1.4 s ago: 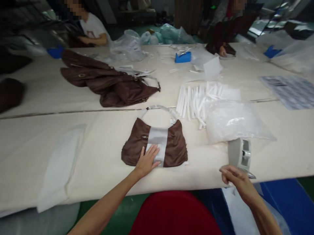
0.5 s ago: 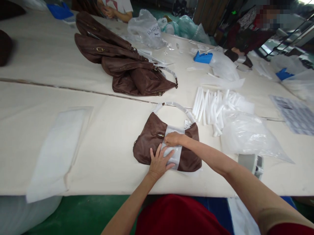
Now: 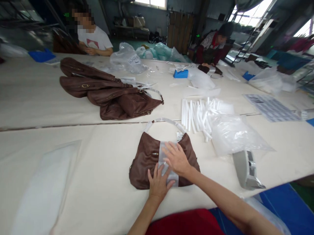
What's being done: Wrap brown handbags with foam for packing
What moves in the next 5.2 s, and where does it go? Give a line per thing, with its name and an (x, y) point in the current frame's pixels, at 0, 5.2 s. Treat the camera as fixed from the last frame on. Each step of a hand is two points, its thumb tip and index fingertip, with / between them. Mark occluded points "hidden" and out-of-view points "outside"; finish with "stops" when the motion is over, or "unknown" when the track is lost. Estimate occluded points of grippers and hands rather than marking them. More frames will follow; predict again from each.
brown handbag with foam band: (164, 162) (277, 147)

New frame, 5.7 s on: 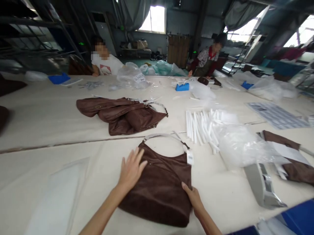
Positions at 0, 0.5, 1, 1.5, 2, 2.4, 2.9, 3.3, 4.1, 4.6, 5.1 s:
brown handbag with hang tag: (158, 184) (153, 191) (155, 188) (155, 185) (155, 184) (158, 184) (157, 185) (154, 183) (160, 156) (167, 158) (164, 160)
left hand: (143, 160)/(141, 151) (147, 184)/(151, 173) (173, 166)/(175, 164) (180, 157)/(186, 156) (184, 159)/(182, 158) (180, 158)/(180, 161) (186, 159)/(184, 156) (187, 159)/(186, 160) (185, 163)/(183, 163) (189, 162)/(184, 163) (188, 162)/(183, 162)
right hand: (182, 181)/(180, 184) (185, 194)/(182, 206) (186, 163)/(179, 157) (210, 168)/(211, 166) (187, 155)/(188, 155) (187, 152)/(185, 152) (194, 156)/(190, 156) (194, 170)/(188, 167) (225, 172)/(220, 169) (244, 159)/(244, 158) (238, 162)/(234, 162)

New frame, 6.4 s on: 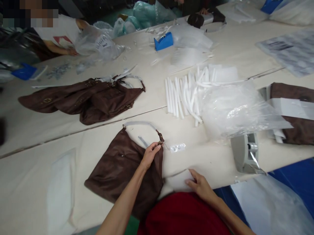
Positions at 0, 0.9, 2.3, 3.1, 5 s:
brown handbag with hang tag: (128, 171) (125, 166) (129, 164) (129, 165) (129, 161)
small white foam sheet: (180, 181) (166, 144) (161, 139) (159, 140) (154, 138)
left hand: (160, 146)/(161, 146) (158, 146)/(157, 150) (161, 141)/(160, 139) (161, 139)/(159, 140) unknown
right hand: (187, 179)/(185, 175) (165, 143)/(164, 142) (166, 143)/(166, 142) (164, 139)/(159, 144) (155, 140)/(157, 144)

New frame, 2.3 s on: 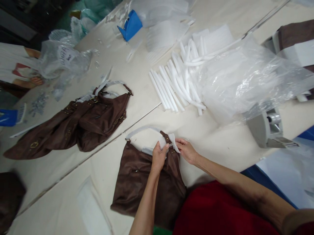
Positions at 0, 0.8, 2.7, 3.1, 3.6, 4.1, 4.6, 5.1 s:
brown handbag with hang tag: (145, 181) (146, 181) (143, 179) (143, 180) (145, 178) (141, 182) (140, 187) (138, 193)
small white foam sheet: (169, 142) (167, 143) (160, 144) (160, 145) (162, 146) (163, 145) (164, 149) (161, 151)
right hand: (174, 144)/(174, 142) (171, 141)/(169, 147) (162, 146)/(166, 148) (163, 146)/(166, 148) (163, 147)/(167, 151) (165, 151)/(167, 153) (170, 159)/(172, 161) (170, 146)/(174, 148)

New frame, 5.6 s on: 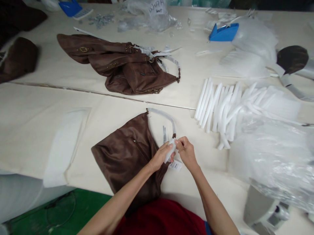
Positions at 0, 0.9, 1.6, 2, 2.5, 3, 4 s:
brown handbag with hang tag: (129, 159) (127, 156) (133, 153) (132, 159) (148, 147) (159, 143) (133, 160)
small white foam sheet: (170, 149) (171, 147) (181, 162) (179, 165) (180, 160) (181, 158) (178, 165)
left hand: (173, 145)/(175, 149) (174, 147)/(174, 144) (186, 161)/(184, 159) (182, 169)/(182, 165) (182, 165)/(177, 163) (182, 164)/(178, 159) (182, 169)/(178, 168)
right hand: (176, 140)/(178, 146) (174, 153)/(174, 154) (182, 155)/(181, 157) (185, 158)/(181, 158) (259, 218)/(250, 212) (274, 223)/(275, 229) outside

